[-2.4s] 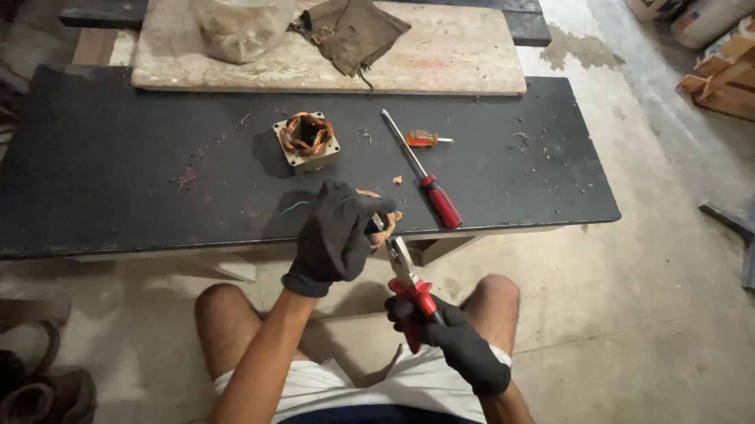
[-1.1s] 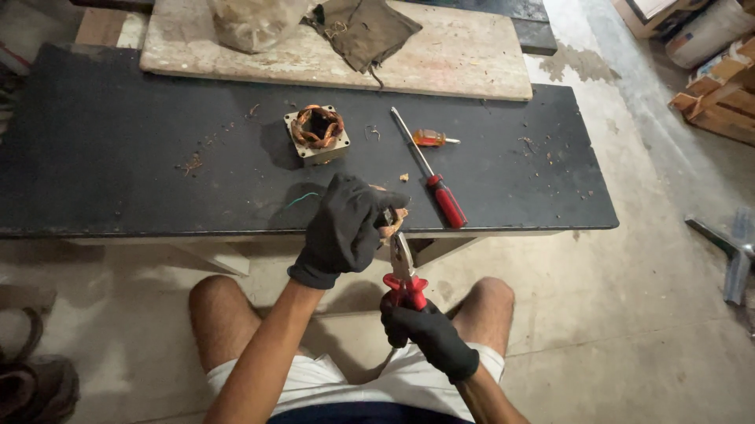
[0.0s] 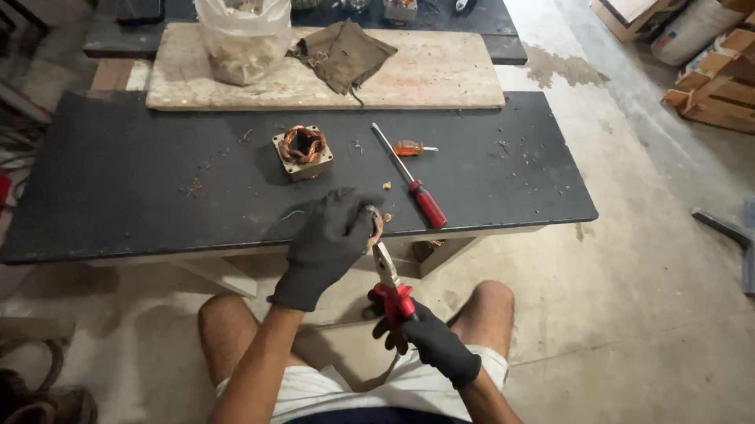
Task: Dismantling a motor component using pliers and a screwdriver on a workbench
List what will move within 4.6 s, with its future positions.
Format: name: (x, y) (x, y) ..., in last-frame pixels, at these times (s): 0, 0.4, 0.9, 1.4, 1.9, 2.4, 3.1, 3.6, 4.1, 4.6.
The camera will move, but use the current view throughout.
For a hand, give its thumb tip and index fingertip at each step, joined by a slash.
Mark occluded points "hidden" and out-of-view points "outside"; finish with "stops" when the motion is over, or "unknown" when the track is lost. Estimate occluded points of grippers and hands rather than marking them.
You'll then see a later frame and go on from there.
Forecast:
red-handled pliers: (393, 293) (403, 299) (406, 293) (412, 286) (385, 299) (383, 303) (395, 302) (403, 313) (399, 310) (370, 300)
left hand: (365, 215)/(374, 203) (363, 215)/(367, 197) (368, 209)/(362, 198) (375, 204)/(364, 187) (372, 217)/(356, 187) (369, 213)/(356, 182) (366, 212)/(352, 179) (369, 209)/(353, 173) (368, 206)/(348, 166) (367, 200)/(340, 161)
right hand: (408, 332)/(375, 297) (408, 320)/(384, 297) (414, 333)/(390, 289) (400, 335)/(397, 294) (361, 328)/(378, 294) (351, 330)/(358, 304) (364, 326)/(367, 305) (374, 325)/(367, 321) (366, 321)/(361, 316) (342, 327)/(343, 307)

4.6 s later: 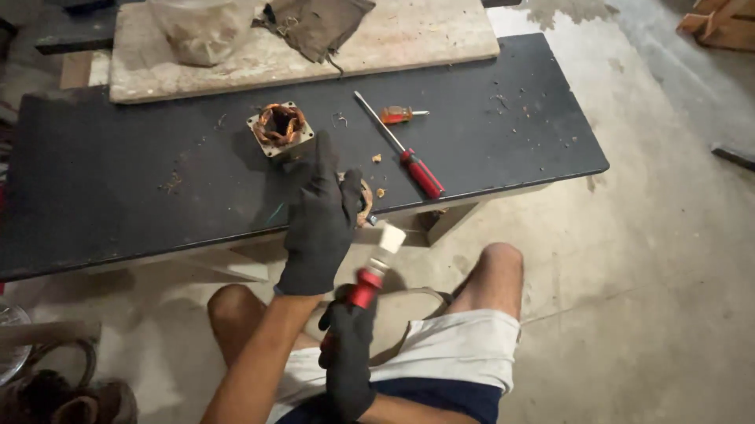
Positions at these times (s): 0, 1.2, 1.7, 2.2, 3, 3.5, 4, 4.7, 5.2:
red-handled pliers: (369, 281) (388, 282) (379, 264) (407, 250) (404, 246) (413, 246) (411, 248) (398, 251) (399, 244)
rusty brown motor stator with copper windings: (360, 200) (361, 204) (360, 198) (374, 197) (364, 187) (375, 184) (371, 187) (378, 190) (361, 184)
left hand: (355, 177)/(318, 137) (352, 185)/(314, 145) (349, 173)/(309, 140) (381, 189)/(360, 161) (355, 161)/(364, 152) (366, 170)/(361, 139) (368, 166)/(352, 125) (380, 165)/(373, 161) (353, 165)/(342, 160)
right hand: (341, 311)/(342, 291) (366, 309)/(359, 286) (354, 289)/(351, 290) (384, 275)/(386, 245) (395, 276)/(385, 240) (391, 276)/(394, 241) (394, 279)/(392, 243) (383, 281)/(380, 247) (385, 278)/(365, 269)

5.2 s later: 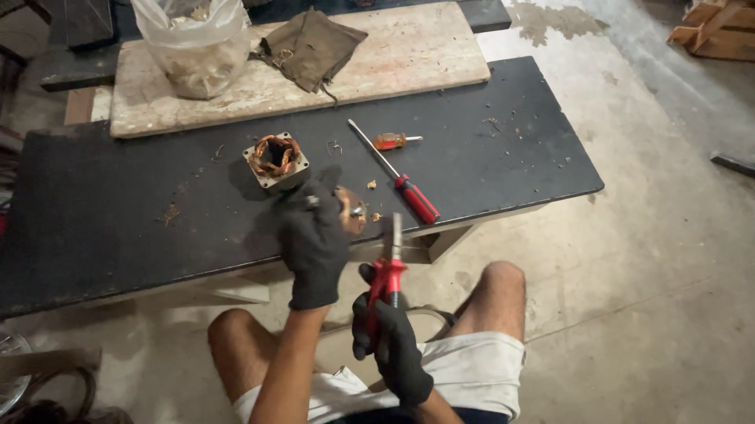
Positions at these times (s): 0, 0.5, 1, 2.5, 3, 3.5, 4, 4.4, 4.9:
red-handled pliers: (389, 270) (390, 270) (394, 274) (411, 286) (416, 286) (389, 289) (383, 283) (382, 289) (383, 277)
rusty brown motor stator with copper windings: (348, 212) (339, 219) (341, 220) (326, 202) (356, 212) (349, 228) (342, 230) (348, 230) (350, 223)
long red-handled screwdriver: (398, 177) (398, 177) (398, 177) (398, 177) (387, 185) stops
left hand: (339, 195)/(327, 191) (304, 207)/(326, 186) (314, 210)/(329, 186) (300, 187)/(299, 161) (350, 171)/(342, 201) (352, 212)/(364, 200) (354, 191)/(361, 207) (362, 200)/(341, 217) (369, 180)/(342, 210)
right hand: (376, 305)/(356, 296) (376, 303)/(377, 265) (377, 310)/(376, 269) (405, 330)/(395, 278) (418, 335)/(404, 286) (390, 300)/(370, 288) (389, 322)/(368, 286) (387, 339)/(367, 290) (384, 329)/(368, 281)

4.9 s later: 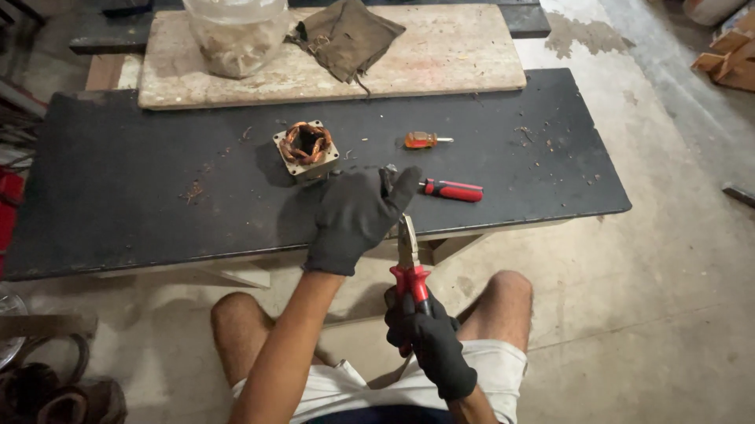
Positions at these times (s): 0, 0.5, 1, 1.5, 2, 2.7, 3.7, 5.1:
red-handled pliers: (409, 274) (418, 267) (412, 272) (408, 276) (424, 275) (420, 264) (432, 256) (413, 176)
rusty brown motor stator with copper windings: (383, 217) (385, 210) (389, 198) (386, 204) (396, 206) (391, 210) (370, 201) (377, 212)
left hand: (413, 176)/(378, 204) (378, 187)/(368, 196) (411, 195)/(391, 187) (402, 194)/(377, 170) (387, 196)/(393, 168) (382, 198)/(389, 173) (341, 170)/(336, 202) (395, 275)/(386, 240)
right hand: (407, 327)/(392, 277) (422, 314)/(403, 266) (409, 323)/(399, 273) (398, 320)/(389, 291) (410, 318)/(408, 274) (389, 304)/(394, 284) (419, 298)/(413, 271) (402, 220)/(405, 197)

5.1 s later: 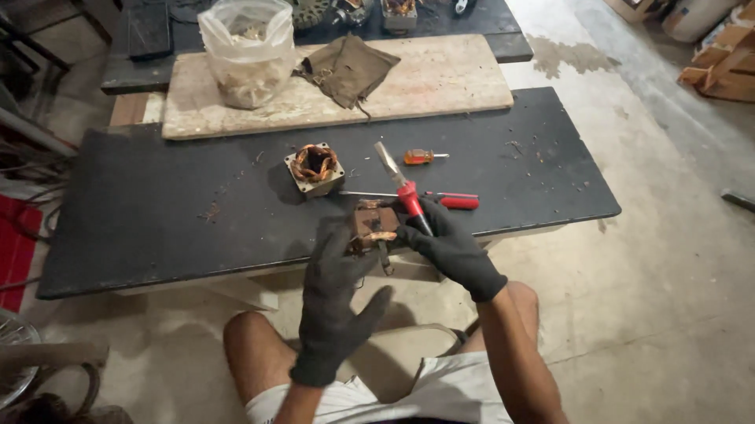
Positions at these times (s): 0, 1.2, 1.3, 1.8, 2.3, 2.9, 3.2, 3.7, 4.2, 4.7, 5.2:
red-handled pliers: (407, 192) (455, 223) (438, 230) (442, 222) (441, 216) (427, 222) (400, 212) (393, 197) stops
left hand: (394, 282)/(383, 249) (399, 241)/(373, 211) (394, 242)/(376, 210) (399, 245)/(373, 208) (389, 236)/(368, 207) (389, 257)/(382, 246) (367, 263)/(363, 248) (364, 275)/(350, 256) (347, 246)/(358, 264) (364, 269)/(354, 251) (374, 250)/(366, 253)
right hand: (399, 233)/(401, 212) (449, 274)/(449, 244) (453, 285)/(442, 247) (447, 281)/(445, 259) (442, 274)/(443, 256) (427, 268)/(425, 249) (398, 251)/(398, 228) (399, 235)/(392, 215) (394, 235)/(389, 219) (393, 235)/(386, 216) (387, 231)/(387, 214)

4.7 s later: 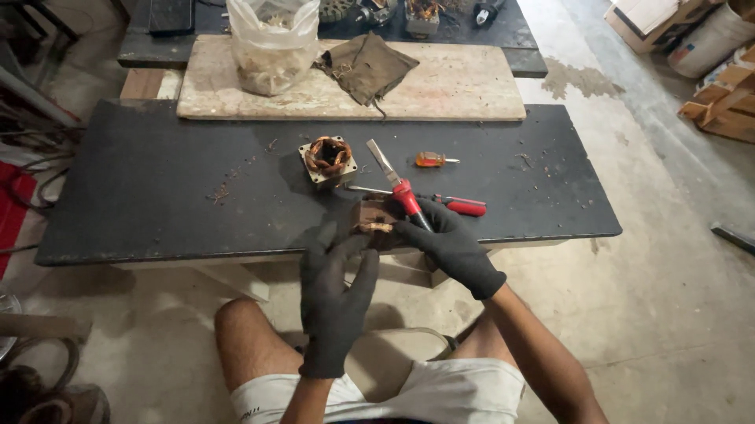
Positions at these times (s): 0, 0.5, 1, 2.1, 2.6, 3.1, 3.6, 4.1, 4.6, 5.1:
red-handled pliers: (402, 190) (406, 191) (403, 194) (428, 208) (438, 202) (431, 211) (430, 210) (424, 215) (422, 221) (421, 222)
left hand: (374, 260)/(364, 241) (384, 243)/(375, 245) (383, 244)/(373, 202) (369, 240)/(370, 234) (368, 241)/(368, 234) (367, 240)/(376, 224) (370, 246)/(367, 242) (368, 242)/(381, 232) (368, 239)/(370, 206) (384, 247)/(367, 251)
right hand: (403, 230)/(396, 211) (397, 225)/(398, 209) (395, 233)/(398, 226) (446, 254)/(451, 244) (456, 242)/(442, 221) (452, 252)/(447, 231) (454, 250)/(448, 229) (445, 256)/(429, 216) (429, 237)/(418, 213) (444, 254)/(421, 220)

